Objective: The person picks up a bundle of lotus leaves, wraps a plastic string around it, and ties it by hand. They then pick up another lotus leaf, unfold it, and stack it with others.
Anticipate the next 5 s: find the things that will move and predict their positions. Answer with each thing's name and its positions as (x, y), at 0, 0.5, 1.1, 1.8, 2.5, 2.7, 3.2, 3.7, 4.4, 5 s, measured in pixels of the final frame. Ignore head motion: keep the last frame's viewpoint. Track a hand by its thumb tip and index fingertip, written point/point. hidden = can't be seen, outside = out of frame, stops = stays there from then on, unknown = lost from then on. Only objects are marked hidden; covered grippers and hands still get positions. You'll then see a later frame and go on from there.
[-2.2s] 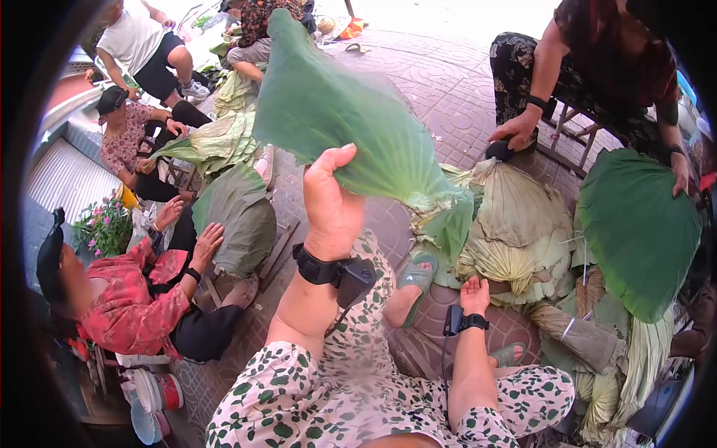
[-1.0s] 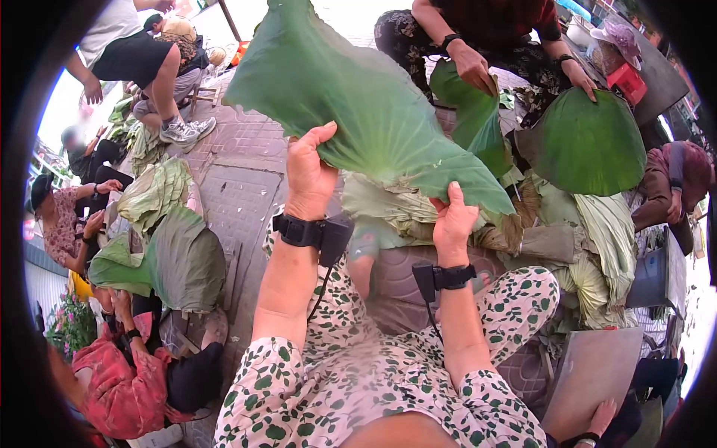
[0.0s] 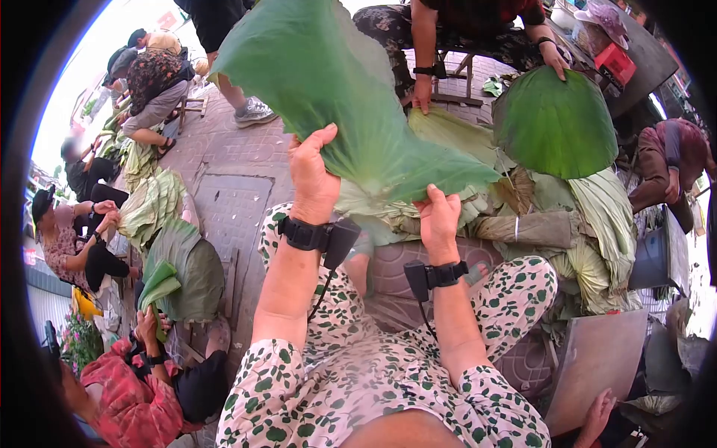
large green lotus leaf with pale underside: (327, 95) (329, 101) (386, 125) (350, 92) (371, 131) (390, 127) (456, 203) (498, 196) (465, 202) (469, 179)
small green lotus leaf piece: (448, 174) (455, 175) (529, 181) (614, 284) (500, 313) (500, 313) hidden hidden hidden hidden
left hand: (329, 127)/(318, 110) (315, 125)/(321, 113) (312, 119)/(325, 112) (222, 114)/(225, 109) (339, 109)/(360, 103) (382, 125)/(399, 118) (409, 205)/(421, 191) (342, 217)/(338, 191) (343, 239)/(323, 201) (338, 280)/(304, 240)
right hand: (431, 184)/(434, 177) (435, 188)/(439, 177) (507, 183)/(501, 177) (582, 322)/(581, 318) (520, 307)/(527, 297) (521, 274)/(531, 254) (513, 233)/(509, 216) (576, 270)/(569, 246) (534, 247)/(529, 223) (564, 265)/(552, 237)

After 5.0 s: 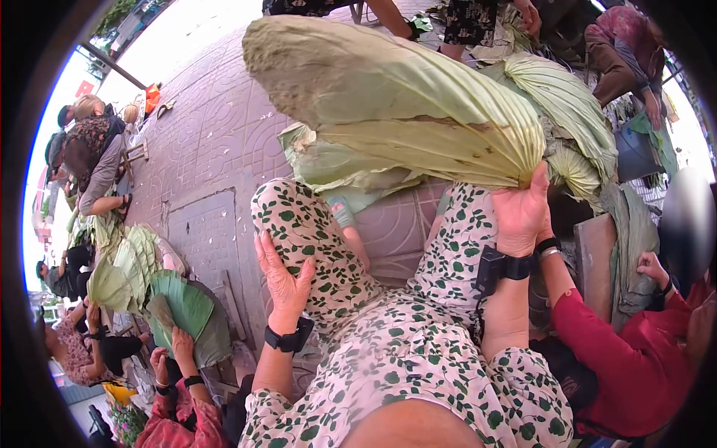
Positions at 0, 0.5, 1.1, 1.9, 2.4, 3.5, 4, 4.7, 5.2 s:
large green lotus leaf with pale underside: (403, 106) (395, 103) (409, 109) (401, 59) (363, 79) (361, 129) stops
left hand: (312, 260)/(263, 233) (309, 264)/(259, 239) (289, 282)/(244, 257) (286, 270)/(241, 258) (281, 278)/(239, 269) (283, 274)/(240, 261) stops
right hand: (544, 167)/(521, 141) (540, 162)/(518, 135) (547, 161)/(527, 134) (543, 100)/(524, 88) (427, 115)/(421, 113) (424, 125)/(425, 126) unknown

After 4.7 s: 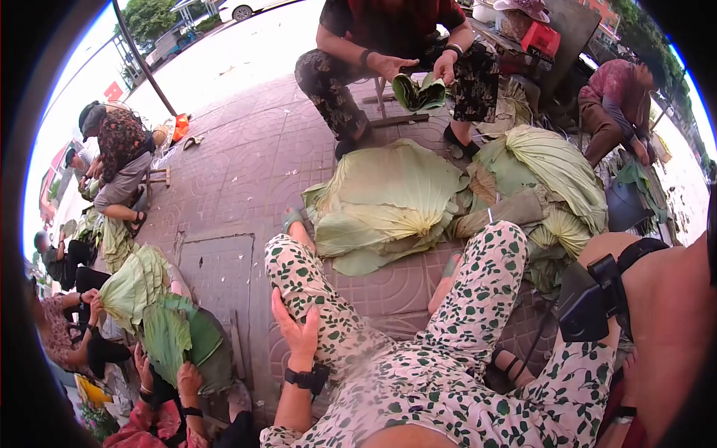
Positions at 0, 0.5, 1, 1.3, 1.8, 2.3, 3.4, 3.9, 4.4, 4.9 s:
rolled bundle of dried lotus leaves: (502, 214) (502, 214) (502, 214) (502, 214) (502, 214) (502, 214) (506, 179) (446, 144) (366, 182) (360, 185)
white plastic string: (490, 215) (490, 215) (490, 215) (490, 215) (490, 215) (490, 215) (484, 193) (432, 183) (363, 193) (360, 205)
left hand: (312, 311)/(277, 291) (311, 312)/(274, 292) (309, 312)/(273, 292) (309, 311)/(274, 292) (278, 248)/(271, 227) (385, 252)/(385, 238) (397, 252)/(396, 239) (369, 217)/(376, 215) (331, 202)/(378, 206) (357, 211)/(372, 206)
right hand: (667, 206)/(667, 107) (661, 134)/(661, 59) unknown

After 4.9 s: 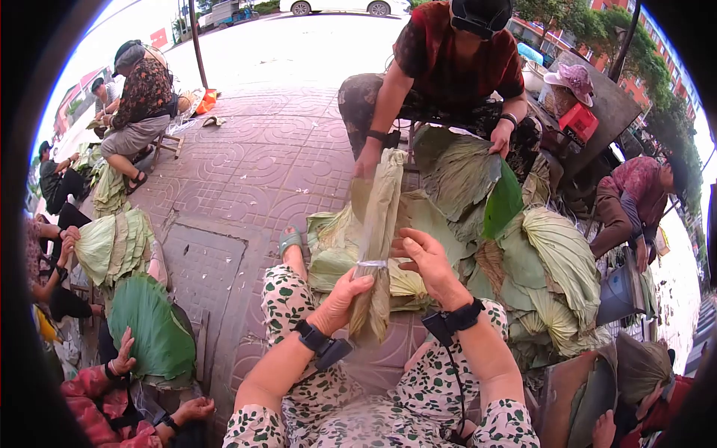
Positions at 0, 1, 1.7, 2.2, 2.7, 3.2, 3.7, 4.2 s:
rolled bundle of dried lotus leaves: (378, 244) (379, 236) (399, 244) (400, 249) (393, 248) (391, 247) (377, 254) (359, 237)
white plastic string: (372, 264) (373, 260) (377, 273) (387, 273) (380, 273) (376, 270) (385, 245) (435, 231)
left hand: (371, 277)/(385, 271) (381, 282)/(347, 252) (387, 295)/(360, 257) (388, 297)/(364, 259) (384, 293)/(359, 260) (386, 291)/(358, 258) (378, 276)/(370, 260) (332, 259)/(357, 252)
right hand: (407, 238)/(401, 231) (404, 256)/(407, 243) (399, 267)/(395, 258) (414, 254)/(414, 247) (437, 244)/(440, 236) (390, 280)/(393, 273) (416, 250)/(421, 250) (464, 224)/(460, 226)

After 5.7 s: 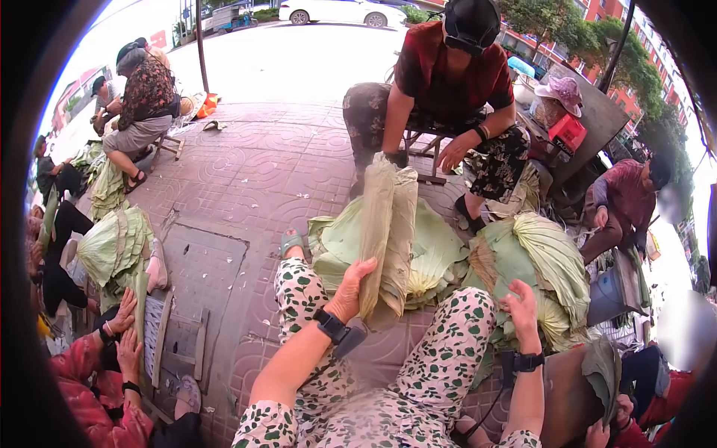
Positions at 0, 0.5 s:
rolled bundle of dried lotus leaves: (387, 237) (373, 231)
right hand: (509, 296)/(514, 281) (392, 271)/(387, 257)

